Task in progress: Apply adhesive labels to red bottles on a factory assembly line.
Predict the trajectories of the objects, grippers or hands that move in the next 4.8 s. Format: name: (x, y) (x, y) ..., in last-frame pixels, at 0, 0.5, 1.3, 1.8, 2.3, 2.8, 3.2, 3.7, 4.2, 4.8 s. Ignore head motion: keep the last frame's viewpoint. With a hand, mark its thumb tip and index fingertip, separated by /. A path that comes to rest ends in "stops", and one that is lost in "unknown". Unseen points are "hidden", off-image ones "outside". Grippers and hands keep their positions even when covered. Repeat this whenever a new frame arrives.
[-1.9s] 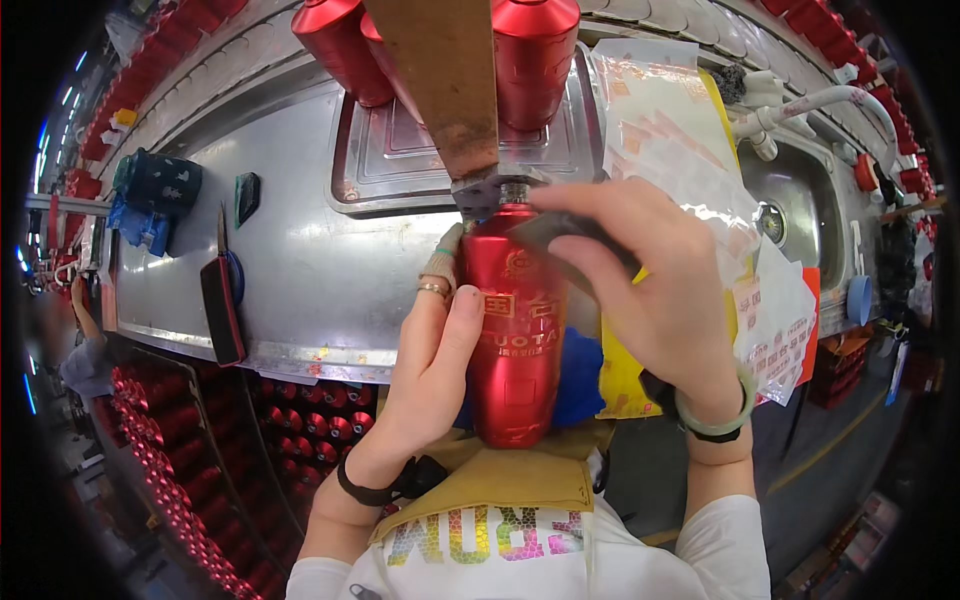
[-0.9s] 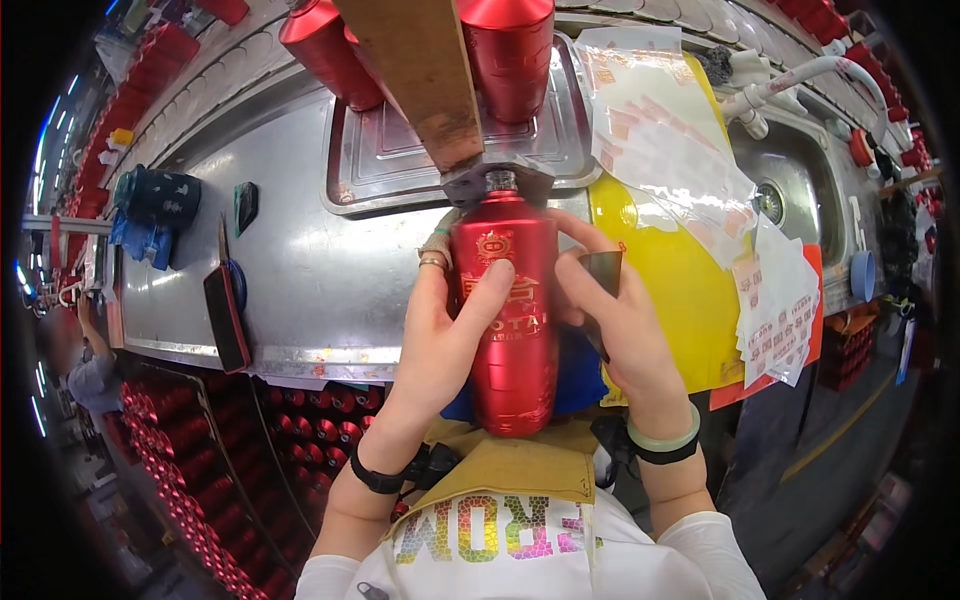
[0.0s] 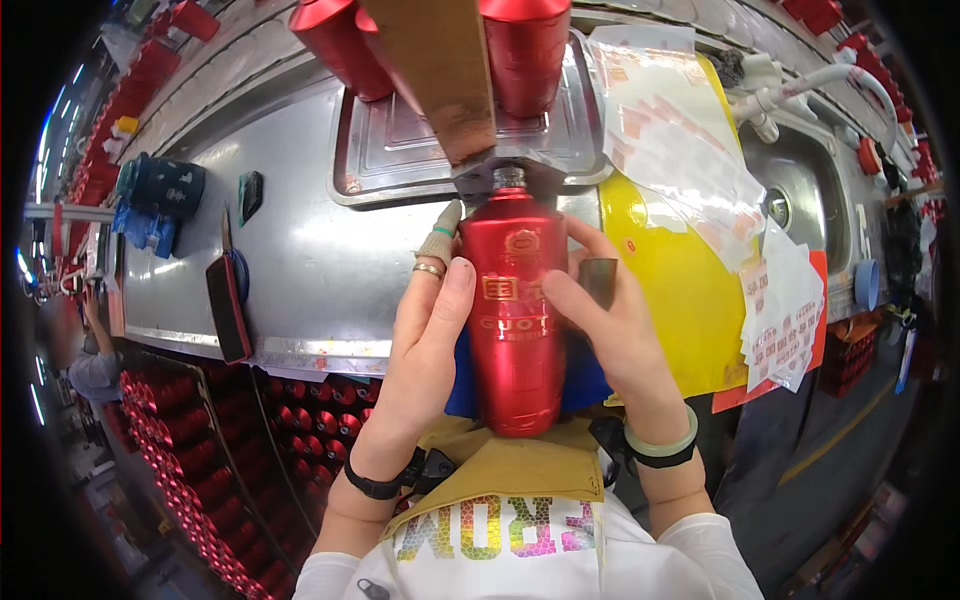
black scraper card: (597, 280) (603, 278) (610, 298) (606, 304) (597, 306) (599, 301) (602, 306) (601, 300) (607, 296) (600, 275)
left hand: (463, 260)/(463, 211) (492, 273)/(466, 203) (491, 307)/(479, 238) (529, 318)/(488, 228) (529, 324)/(475, 224) (559, 430)/(514, 311) (566, 434)/(533, 311) (573, 420)/(520, 309) (551, 427)/(499, 310) (517, 401)/(482, 308)
right hand: (540, 281)/(551, 225) (541, 278)/(561, 221) (562, 297)/(568, 233) (552, 309)/(562, 233) (539, 320)/(556, 237) (576, 269)/(554, 239) (583, 271)/(559, 233) (580, 272)/(564, 234) (584, 274)/(568, 239) (562, 251)/(559, 212)

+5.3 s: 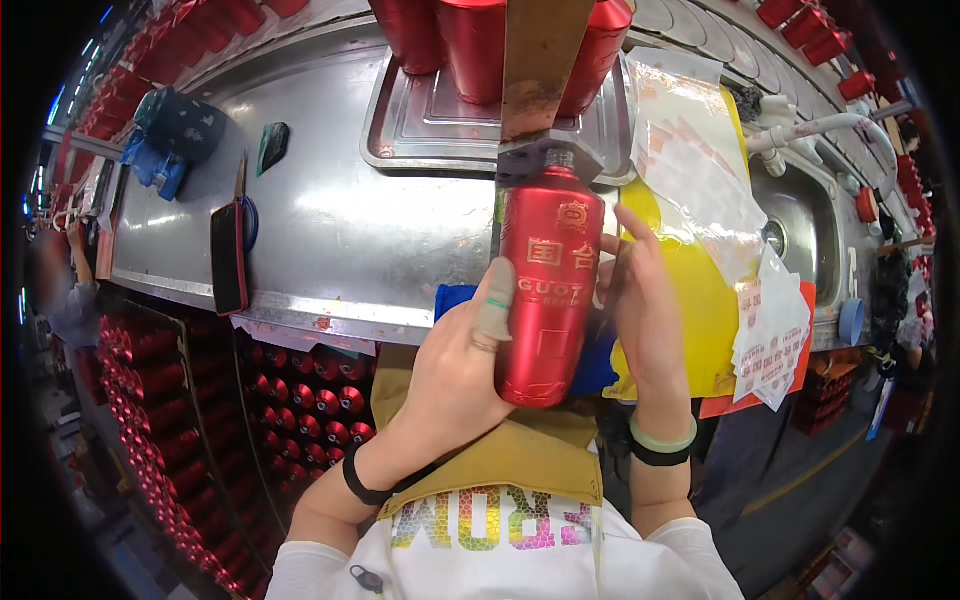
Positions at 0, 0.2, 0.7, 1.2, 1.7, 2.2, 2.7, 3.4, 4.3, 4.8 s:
black scraper card: (612, 277) (630, 283) (593, 286) (597, 172) (601, 203) (603, 230) (661, 243) (618, 273) (616, 274) (558, 291)
left hand: (537, 370)/(519, 268) (538, 367)/(514, 272) (540, 375)/(501, 285) (536, 372)/(486, 266) (521, 372)/(505, 286) (519, 377)/(498, 271) (535, 367)/(523, 287) (529, 367)/(578, 288) (554, 417)/(514, 258) (533, 372)/(501, 283)
right hand: (636, 240)/(608, 214) (643, 277)/(656, 242) (601, 278)/(611, 240) (600, 198)/(602, 178) (548, 350)/(525, 343) (607, 234)/(620, 199) (664, 231)/(674, 212) (628, 262)/(634, 239) (622, 265)/(629, 243) (608, 286)/(600, 269)

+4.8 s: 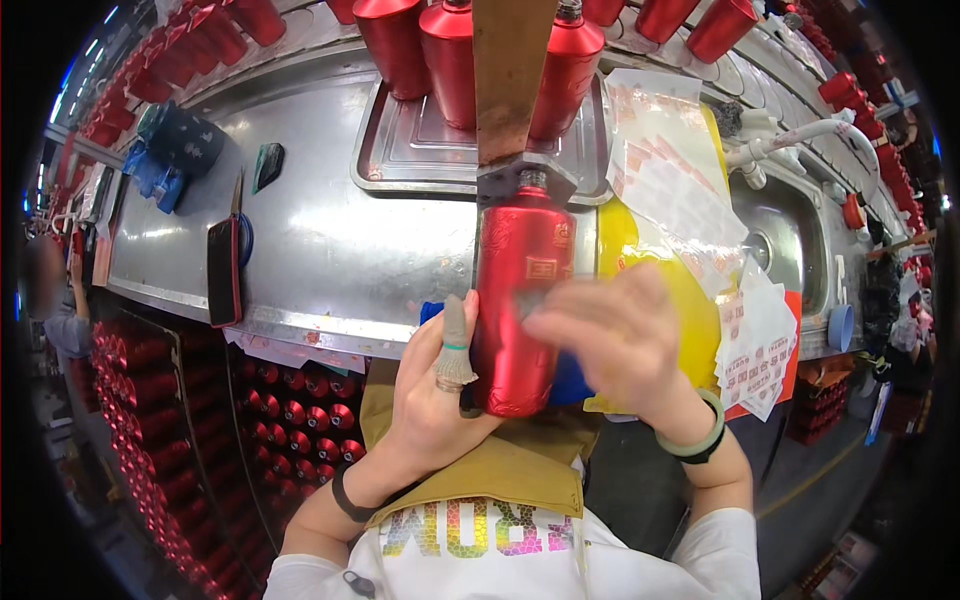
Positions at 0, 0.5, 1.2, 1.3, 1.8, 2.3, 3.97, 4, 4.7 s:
black scraper card: (531, 304) (508, 288) (673, 222) (729, 200) (740, 273) hidden (608, 382) (598, 389) (599, 343)
left hand: (513, 385)/(478, 298) (513, 393)/(470, 296) (508, 396)/(485, 293) (506, 399)/(487, 308) (497, 396)/(472, 289) (498, 394)/(466, 286) (517, 398)/(497, 291) (524, 405)/(495, 289) (531, 380)/(489, 277)
right hand: (581, 300)/(570, 283) (538, 294)/(531, 271) (658, 217)/(660, 184) (697, 189)/(712, 164) (740, 277)/(725, 261) (670, 198)/(646, 164) (562, 361)/(577, 361) (539, 377)/(556, 377) (547, 334)/(570, 328)

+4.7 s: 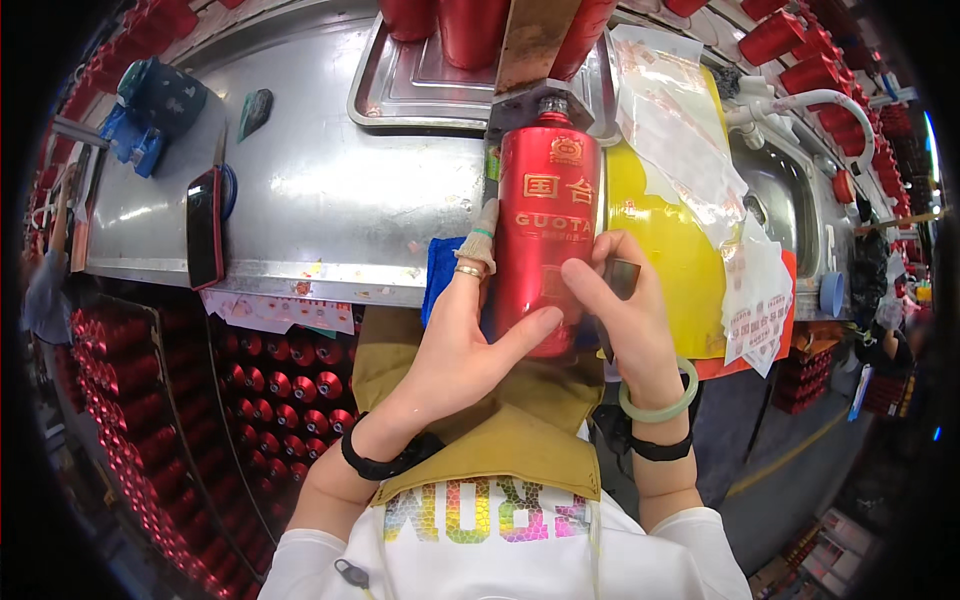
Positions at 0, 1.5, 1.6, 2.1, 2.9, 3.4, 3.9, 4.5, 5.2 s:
black scraper card: (619, 279) (614, 280) (616, 279) (618, 279) (615, 278) (613, 276) (624, 272) (638, 267) (595, 278)
small square gold label: (558, 285) (548, 286) (548, 285) (547, 286) (546, 287) (546, 287) (547, 288) (536, 284) (540, 283)
left hand: (552, 317)/(502, 211) (559, 312)/(494, 202) (555, 312)/(489, 205) (548, 309)/(487, 209) (544, 303)/(488, 209) (545, 301)/(491, 209) (545, 298)/(491, 206) (560, 307)/(483, 207) (539, 376)/(523, 285)
right hand: (565, 269)/(588, 265) (555, 273)/(587, 263) (559, 270)/(588, 263) (563, 271)/(589, 266) (552, 276)/(587, 263) (560, 271)/(586, 252) (605, 253)/(578, 209) (645, 262)/(656, 222) (606, 267)/(615, 234)

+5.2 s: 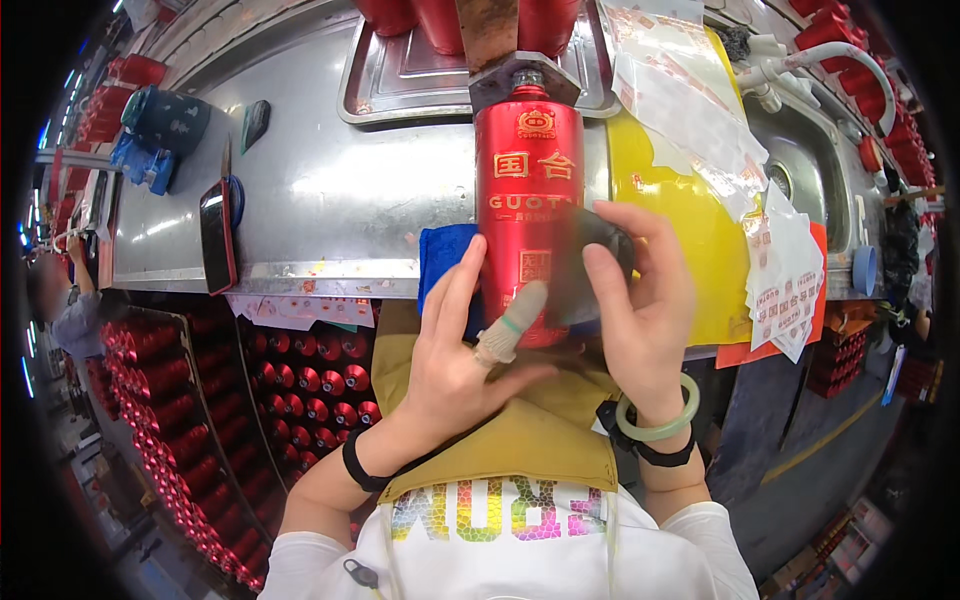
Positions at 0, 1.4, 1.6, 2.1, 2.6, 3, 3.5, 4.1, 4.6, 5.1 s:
black scraper card: (591, 261) (641, 243) (650, 230) (495, 320) (515, 284) (519, 379) (643, 289) (647, 283) (612, 247) (621, 237)
left hand: (543, 366)/(513, 272) (548, 334)/(540, 251) (543, 321)/(552, 254) (521, 330)/(469, 234) (515, 332)/(471, 249) (514, 331)/(468, 244) (518, 341)/(502, 285) (518, 318)/(548, 280) (552, 344)/(497, 244) (579, 359)/(545, 222)
right hand: (603, 248)/(609, 211) (652, 235)/(644, 198) (660, 223)/(661, 176) (550, 342)/(515, 306) (567, 328)/(542, 303) (568, 368)/(545, 365) (637, 298)/(661, 272) (647, 281)/(678, 247) (616, 240)/(638, 197) (632, 221)/(639, 202)

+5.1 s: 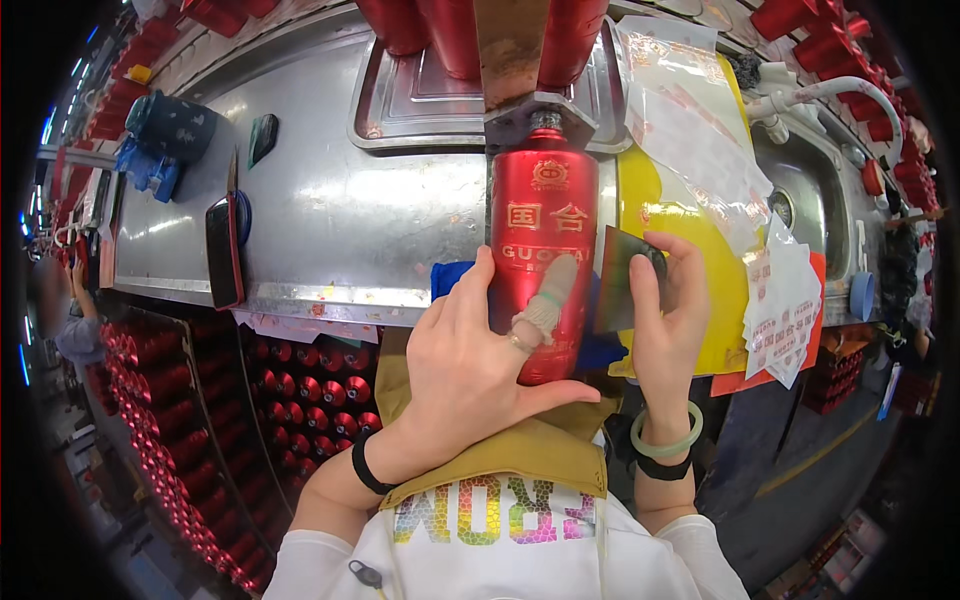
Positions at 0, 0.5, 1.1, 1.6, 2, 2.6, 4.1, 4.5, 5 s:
black scraper card: (627, 276) (602, 284) (664, 196) (654, 209) (627, 169) (657, 167) (607, 248) (606, 255) (623, 224)
small square gold label: (541, 312) (543, 314) (548, 313) (546, 309) (549, 318) (567, 315) stops
left hand: (581, 393)/(556, 266) (572, 347)/(519, 256) (572, 336)/(545, 240) (570, 310)/(515, 237) (554, 374)/(501, 236) (573, 355)/(527, 239) (494, 214)/(496, 154) (502, 228)/(502, 166) (538, 227)/(512, 148)
right hand: (638, 262)/(646, 242) (608, 265)/(615, 236) (675, 179)/(675, 150) (667, 191)/(661, 162) (647, 187)/(634, 151) (665, 163)/(673, 130) (616, 261)/(606, 229) (615, 270)/(604, 237) (611, 233)/(612, 197)

